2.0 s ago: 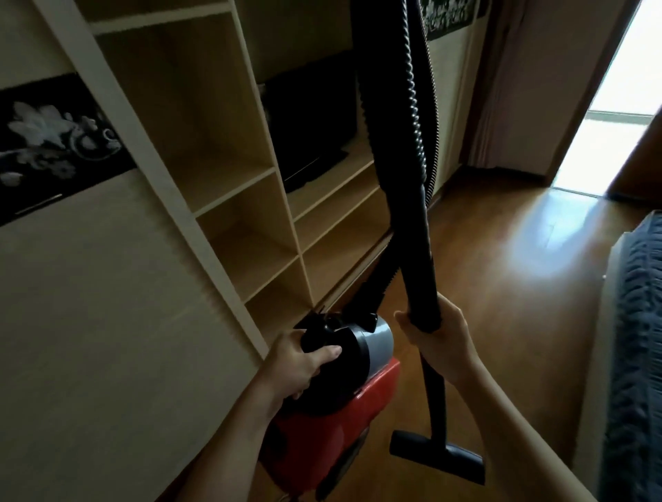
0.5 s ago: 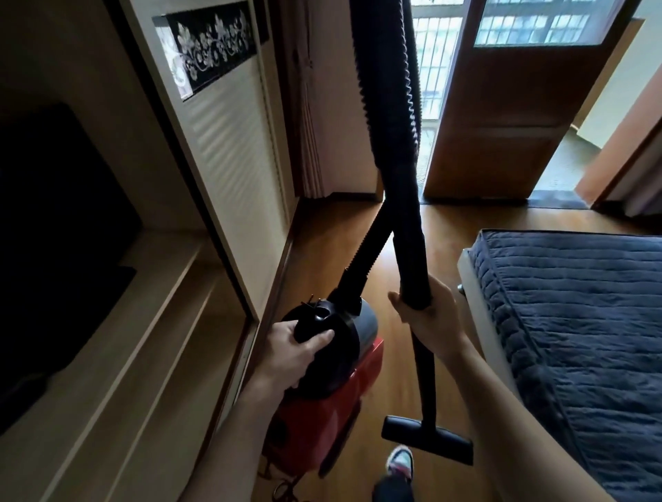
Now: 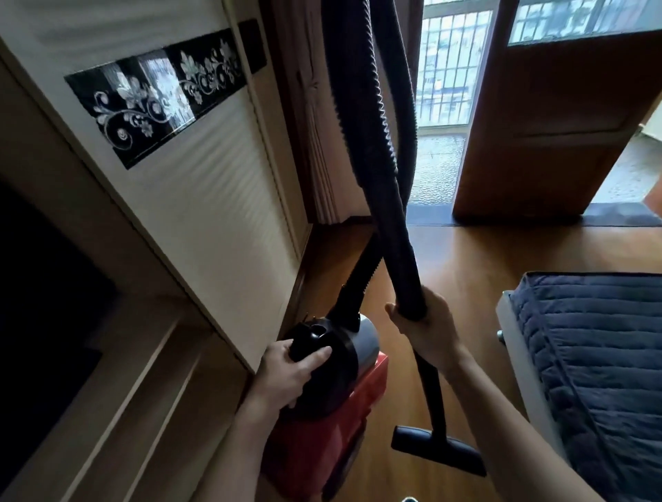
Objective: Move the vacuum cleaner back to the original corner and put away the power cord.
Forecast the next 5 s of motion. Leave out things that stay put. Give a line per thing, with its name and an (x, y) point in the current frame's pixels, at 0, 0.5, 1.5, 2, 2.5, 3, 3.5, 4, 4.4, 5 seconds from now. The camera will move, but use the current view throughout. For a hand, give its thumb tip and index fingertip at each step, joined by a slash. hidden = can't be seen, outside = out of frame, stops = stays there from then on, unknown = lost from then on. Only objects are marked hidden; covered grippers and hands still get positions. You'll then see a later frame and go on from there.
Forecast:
red and black canister vacuum cleaner: (326, 404) (366, 265) (358, 155) (374, 129) (374, 129) (363, 168) (362, 217) (368, 227) (367, 229) (369, 234)
black vacuum wand with hose and floor nozzle: (400, 264) (413, 180) (399, 104) (403, 86) (391, 88) (374, 129) (372, 163) (371, 166) (372, 176) (374, 188)
black power cord: outside (398, 317) hidden hidden (388, 135) (373, 174) (373, 225) (380, 236) (380, 238) (381, 242)
left hand: (329, 350)/(317, 365) (361, 233)/(351, 244) (361, 144)/(356, 148) (373, 119)/(371, 122) (370, 122)/(369, 126) (363, 159)/(360, 167) (362, 208)/(360, 212) (368, 218)/(367, 221) (367, 220)/(366, 223) (369, 224)/(368, 228)
right hand: (388, 308)/(399, 307) (404, 212)/(413, 204) (389, 126)/(392, 116) (396, 103)/(400, 93) (387, 101)/(390, 94) (371, 139)/(373, 132) (366, 165)/(370, 164) (364, 167)/(366, 163) (366, 183)/(368, 183) (368, 197)/(372, 200)

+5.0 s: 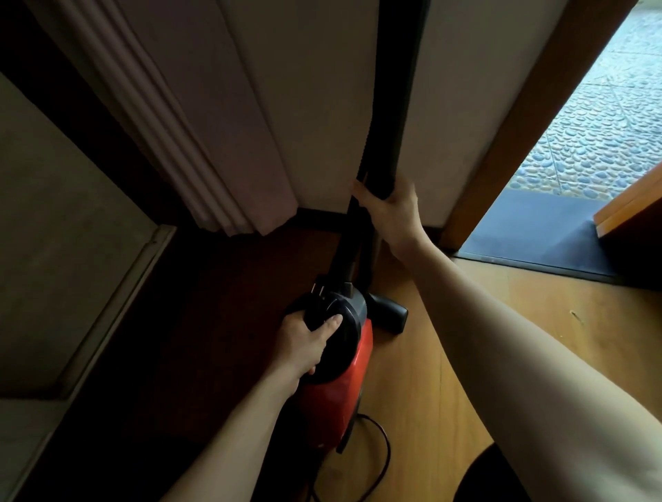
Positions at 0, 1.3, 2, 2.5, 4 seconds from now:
black vacuum wand with hose and floor nozzle: (388, 140) (369, 162) (367, 163) (368, 187) (347, 270)
black power cord: (381, 455) (378, 445) (381, 440) (370, 478) outside
left hand: (339, 315)/(331, 330) (328, 305)/(333, 327) (341, 312)/(330, 303) (343, 310)/(331, 303) (231, 383)/(238, 364)
right hand: (352, 186)/(369, 198) (342, 186)/(353, 200) (346, 197)/(353, 201) (350, 229)/(383, 197) (343, 396)/(337, 369)

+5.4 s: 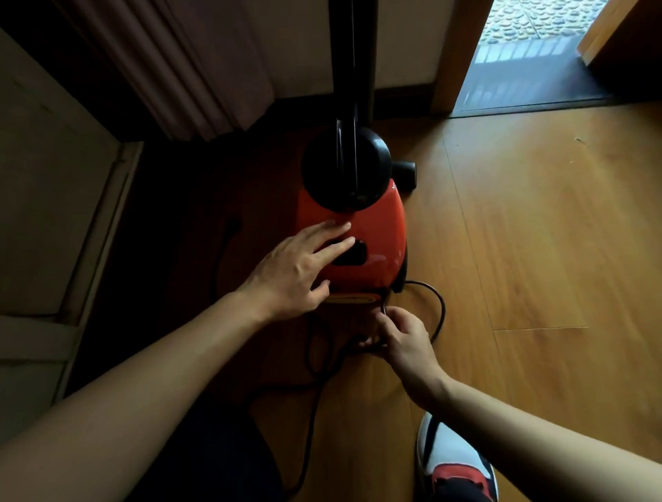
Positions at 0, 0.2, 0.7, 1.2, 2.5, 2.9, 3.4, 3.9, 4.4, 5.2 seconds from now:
black power cord: (336, 364) (335, 366) (352, 361) (360, 361) (328, 376) (329, 377) (350, 373) (361, 364) (361, 371) (360, 370)
left hand: (330, 283)/(350, 233) (327, 281)/(349, 232) (322, 279)/(348, 235) (319, 279)/(349, 234) (302, 278)/(345, 235) (300, 280)/(344, 234) (307, 285)/(345, 237) (360, 298)/(345, 242) (362, 295)/(343, 243) (368, 297)/(349, 241)
right hand: (378, 312)/(365, 314) (377, 309)/(367, 309) (411, 296)/(410, 313) (373, 300)/(359, 320) (309, 298)/(305, 324) (306, 298)/(300, 321) (364, 314)/(364, 311) (378, 304)/(376, 305) (380, 299)/(378, 306) (381, 297)/(396, 304)

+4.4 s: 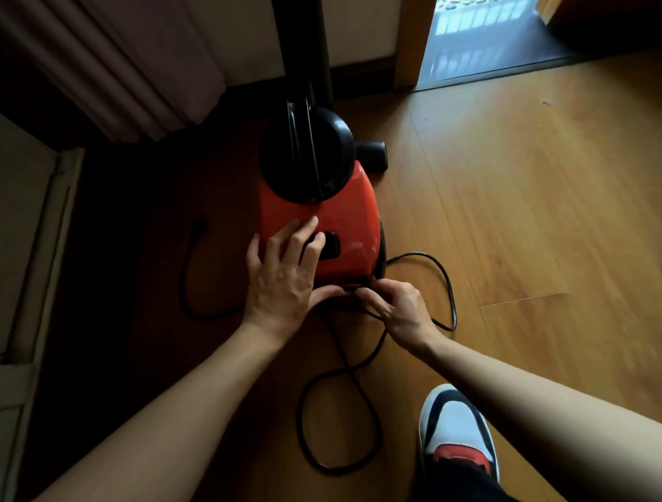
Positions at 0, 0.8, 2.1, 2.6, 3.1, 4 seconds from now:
black power cord: (350, 367) (349, 367) (351, 375) (352, 375) (348, 394) (352, 381)
left hand: (341, 289)/(315, 236) (348, 290)/(321, 234) (314, 287)/(320, 236) (324, 289)/(324, 237) (291, 274)/(326, 230) (290, 280)/(322, 231)
right hand: (361, 290)/(360, 298) (361, 288)/(379, 293) (354, 283)/(372, 293) (404, 272)/(414, 288) (322, 292)/(312, 312) (364, 306)/(366, 308)

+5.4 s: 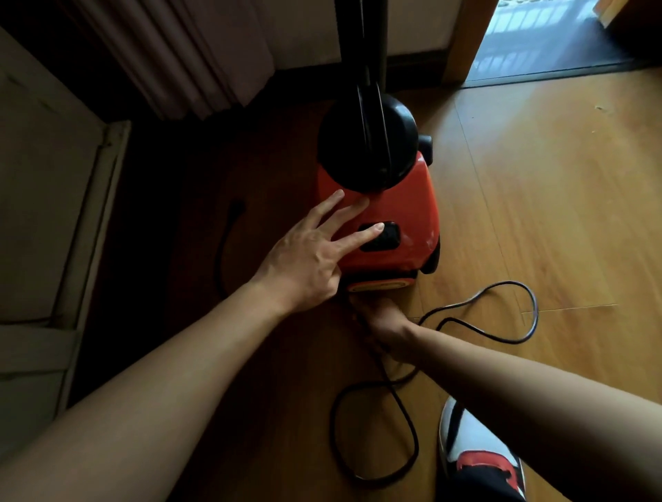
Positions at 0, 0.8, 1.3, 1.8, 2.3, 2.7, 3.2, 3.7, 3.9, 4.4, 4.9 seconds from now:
black power cord: (391, 381) (416, 372) (395, 412) (340, 380) (356, 387) (369, 394) (360, 371) (337, 379) (335, 382) (333, 373) (347, 390)
left hand: (333, 262)/(379, 217) (358, 270)/(380, 221) (369, 280)/(385, 220) (362, 279)/(381, 219) (356, 280)/(378, 219) (356, 280)/(379, 218) (363, 274)/(384, 219) (347, 262)/(381, 219) (343, 262)/(380, 218) (343, 255)/(376, 218) (344, 249)/(375, 219)
right hand: (349, 296)/(352, 318) (433, 267)/(438, 289) (386, 286)/(376, 306) (324, 293)/(314, 296) (362, 295)/(363, 311) (416, 287)/(410, 297) (415, 269)/(406, 290) (372, 278)/(348, 268) (352, 279)/(328, 288) (331, 285)/(327, 316) (421, 292)/(418, 303)

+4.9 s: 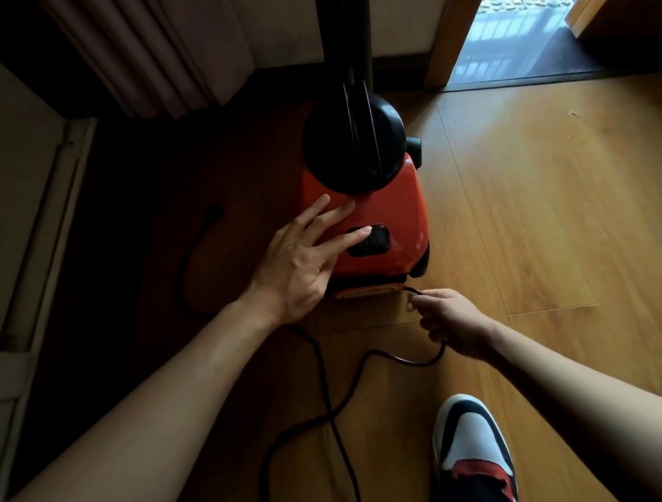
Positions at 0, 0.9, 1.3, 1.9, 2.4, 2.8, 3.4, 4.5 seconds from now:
black power cord: (336, 404) (342, 408) (339, 424) (332, 413) (404, 382) (384, 433) (330, 401) (429, 368)
left hand: (332, 257)/(364, 225) (333, 262)/(367, 225) (333, 259)/(367, 223) (336, 263)/(366, 224) (340, 263)/(366, 225) (339, 260)/(369, 226) (334, 261)/(367, 224) (340, 273)/(371, 223)
right hand: (410, 298)/(408, 310) (367, 282)/(340, 298) (326, 297)/(313, 318) (349, 300)/(352, 317) (417, 275)/(423, 300) (397, 261)/(380, 296) (321, 299)/(318, 331) (423, 262)/(419, 295)

